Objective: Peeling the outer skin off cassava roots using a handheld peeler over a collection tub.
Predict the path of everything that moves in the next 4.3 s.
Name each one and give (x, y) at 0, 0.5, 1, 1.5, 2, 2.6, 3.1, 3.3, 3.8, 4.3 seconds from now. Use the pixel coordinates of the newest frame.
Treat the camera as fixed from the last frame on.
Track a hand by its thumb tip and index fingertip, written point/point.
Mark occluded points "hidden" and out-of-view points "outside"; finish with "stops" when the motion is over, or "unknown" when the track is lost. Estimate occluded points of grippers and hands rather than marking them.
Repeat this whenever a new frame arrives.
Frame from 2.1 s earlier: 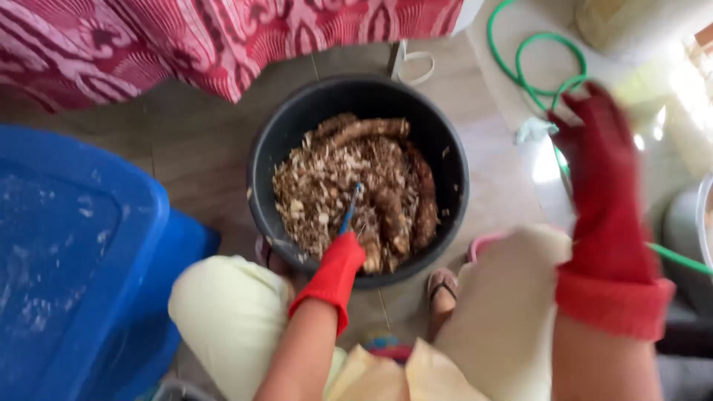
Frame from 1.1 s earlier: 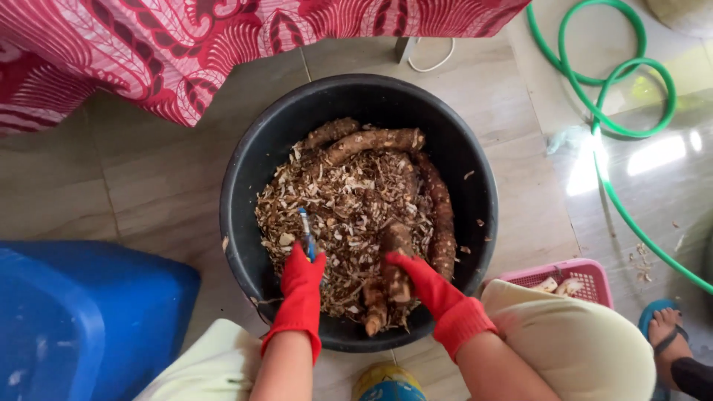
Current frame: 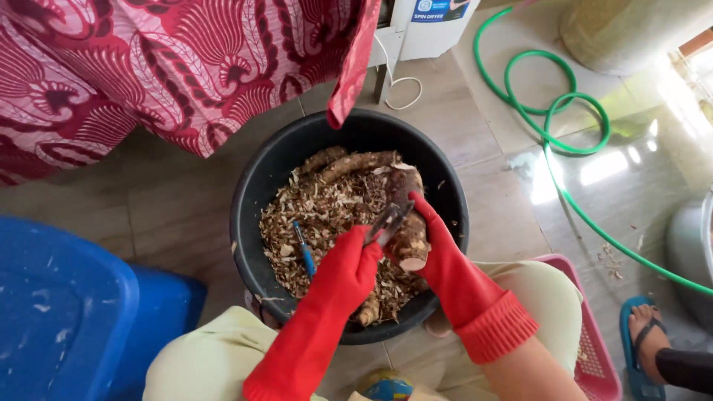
blue peeler: (304, 250) (304, 250) (304, 250) (304, 250) (304, 250) (304, 250) (293, 232) (294, 228) (331, 187) (410, 223)
yellow-handled metal peeler: (377, 235) (356, 217) (344, 205) (358, 265) (360, 266) (347, 232) (348, 259) stops
thick cassava root with cut ends: (407, 218) (400, 218) (387, 224) (399, 240) (398, 238) (391, 255) (386, 257) (386, 256) (383, 247) (388, 249)
left hand: (375, 244)/(379, 239) (376, 224)/(353, 213) (343, 216)/(339, 208) (361, 264)/(365, 255) (361, 269)/(369, 253) (347, 239)/(349, 223) (318, 266)/(308, 266) (318, 263)/(303, 259) (331, 233)/(341, 237) (380, 268)/(367, 279)
right hand: (420, 194)/(388, 211) (418, 192)/(380, 205) (410, 201)/(372, 220) (414, 217)/(381, 239) (411, 219)/(385, 234) (398, 229)/(372, 249) (387, 247)/(372, 262) (390, 247)/(368, 261) (371, 245)/(385, 230) (370, 279)/(387, 229)

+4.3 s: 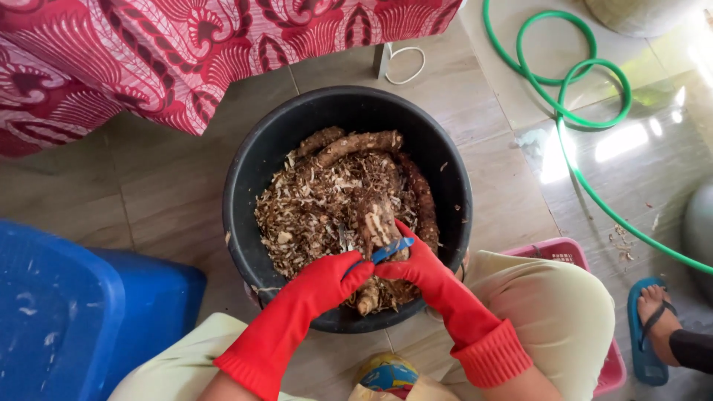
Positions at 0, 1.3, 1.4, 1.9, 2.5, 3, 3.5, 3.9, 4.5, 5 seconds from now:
blue peeler: (375, 257) (337, 209) (364, 248) (326, 212) (356, 253) (358, 255) (358, 247) (347, 229) (360, 244) (351, 241)
thick cassava root with cut ends: (382, 242) (370, 248) (373, 242) (370, 252) (379, 248) (380, 248) (382, 246) (388, 245) stops
left hand: (372, 265)/(360, 274) (341, 218)/(325, 220) (365, 256)/(350, 258) (329, 216)/(321, 223) (360, 265)/(351, 273) (360, 263)/(346, 277) (370, 266)/(358, 256) (362, 248)/(357, 253) (374, 264)/(367, 269) (371, 261)/(368, 270)
right hand: (361, 276)/(382, 220) (360, 289)/(383, 232) (360, 280)/(385, 229) (366, 290)/(376, 234) (366, 266)/(383, 224) (378, 256)/(371, 234) (390, 245)/(381, 245) (400, 237)/(382, 246) (406, 232)/(386, 245) (410, 228)/(382, 252)

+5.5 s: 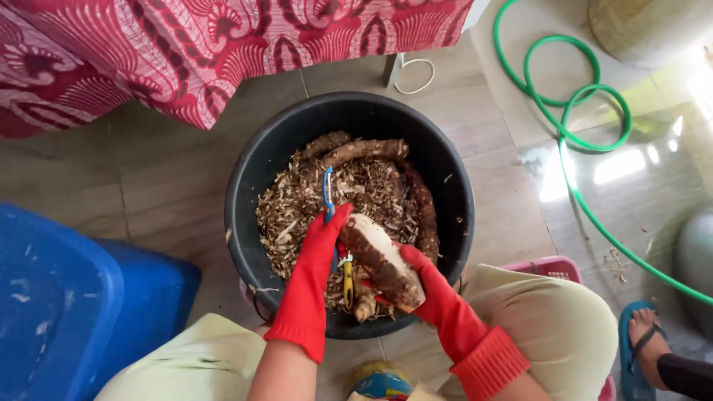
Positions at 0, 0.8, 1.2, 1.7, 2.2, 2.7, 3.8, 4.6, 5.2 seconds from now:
blue peeler: (330, 209) (322, 219) (341, 229) (332, 230) (317, 231) (328, 225) (365, 265) (359, 256) (354, 251)
thick cassava root with cut ends: (382, 262) (366, 271) (383, 259) (378, 268) (378, 268) (384, 256) stops
left hand: (349, 207)/(347, 212) (324, 245)/(318, 235) (341, 244)/(342, 249) (332, 242)/(336, 248) (321, 240)/(331, 251) (335, 242)/(340, 243) (360, 280)/(356, 279) (353, 270)/(362, 256) (346, 268)/(355, 259)
right hand: (399, 247)/(385, 245) (367, 291)/(373, 245) (378, 275)/(386, 237) (383, 277)/(377, 247) (389, 272)/(371, 272) (397, 258)/(371, 261) (374, 269)/(392, 227) (380, 265)/(385, 230) (389, 267)/(379, 244)

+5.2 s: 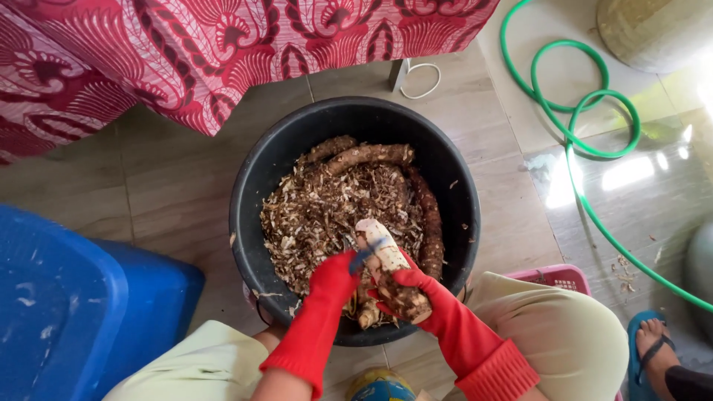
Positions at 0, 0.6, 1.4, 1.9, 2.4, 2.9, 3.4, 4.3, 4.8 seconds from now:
blue peeler: (360, 258) (323, 227) (348, 228) (351, 238) (340, 234) (355, 252) (338, 245) (363, 258) (338, 240)
thick cassava root with cut ends: (392, 270) (384, 282) (389, 276) (389, 271) (384, 270) (383, 265) (375, 271) (380, 274) (380, 282)
left hand: (352, 275)/(360, 266) (343, 236)/(344, 237) (344, 252)/(351, 248) (344, 259)/(346, 246) (331, 256)/(333, 247) (343, 271)/(349, 254) (367, 246)/(365, 254) (348, 272)/(352, 268) (328, 262)/(326, 249)
right hand: (396, 277)/(385, 252) (401, 280)/(379, 258) (370, 301)/(378, 255) (370, 297)/(389, 248) (373, 294)/(389, 238) (378, 282)/(387, 237) (366, 290)/(382, 238) (358, 304)/(374, 256) (359, 308)/(374, 251)

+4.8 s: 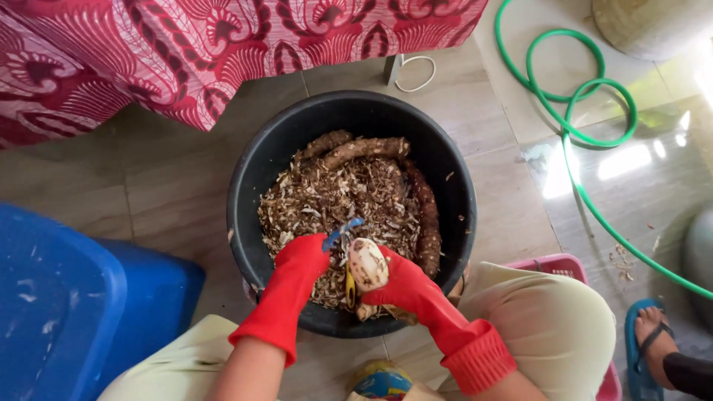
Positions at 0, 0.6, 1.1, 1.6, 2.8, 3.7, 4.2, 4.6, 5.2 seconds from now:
blue peeler: (334, 235) (337, 240) (342, 247) (305, 247) (339, 219) (366, 258) (361, 252) (329, 221) (347, 221)
thick cassava root with cut ends: (377, 275) (381, 274) (383, 276) (367, 241) (377, 263) (375, 259) (375, 260) (373, 272) (388, 284)
left hand: (325, 256)/(323, 245) (331, 261)/(334, 257) (338, 264)/(337, 252) (307, 228)/(324, 243) (326, 236)/(332, 232) (346, 263)/(349, 264) (333, 253)/(337, 256) (352, 214)/(355, 238) (339, 247)/(339, 248)
right hand: (356, 301)/(370, 245) (362, 299)/(369, 244) (358, 295)/(357, 254) (409, 232)/(388, 214) (369, 288)/(377, 243) (371, 288)/(390, 234) (375, 296)/(390, 238) (371, 281)/(383, 237) (376, 280)/(372, 252)

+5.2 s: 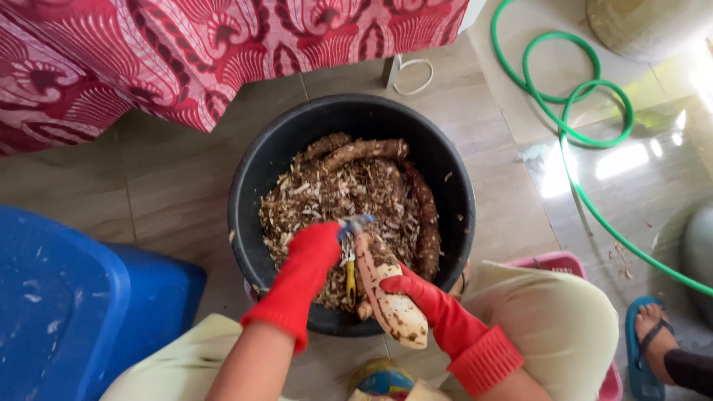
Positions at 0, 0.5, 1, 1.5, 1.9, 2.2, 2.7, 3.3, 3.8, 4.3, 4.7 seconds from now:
blue peeler: (345, 226) (339, 224) (369, 257) (348, 240) (339, 230) (364, 258) (336, 241) (351, 228) (369, 254) (342, 236) (333, 238)
thick cassava root with cut ends: (387, 288) (386, 282) (386, 282) (384, 283) (380, 279) (380, 276) (377, 266) (384, 271) (382, 272) (379, 273) (376, 269)
left hand: (338, 252)/(338, 253) (333, 240)/(335, 230) (352, 265)/(358, 262) (341, 251)/(344, 240) (325, 251)/(328, 242) (347, 263)/(351, 260) (365, 240)/(368, 252) (343, 251)/(344, 235) (349, 261)/(356, 259) (331, 262)/(329, 250) (357, 236)/(360, 229)
right hand: (375, 284)/(370, 257) (367, 280)/(372, 237) (349, 286)/(372, 235) (349, 288)/(370, 238) (360, 296)/(380, 240) (350, 287)/(376, 236) (357, 270)/(377, 236) (352, 291)/(372, 238) (364, 287)/(386, 233) (365, 298)/(382, 238) (358, 289)/(378, 235)

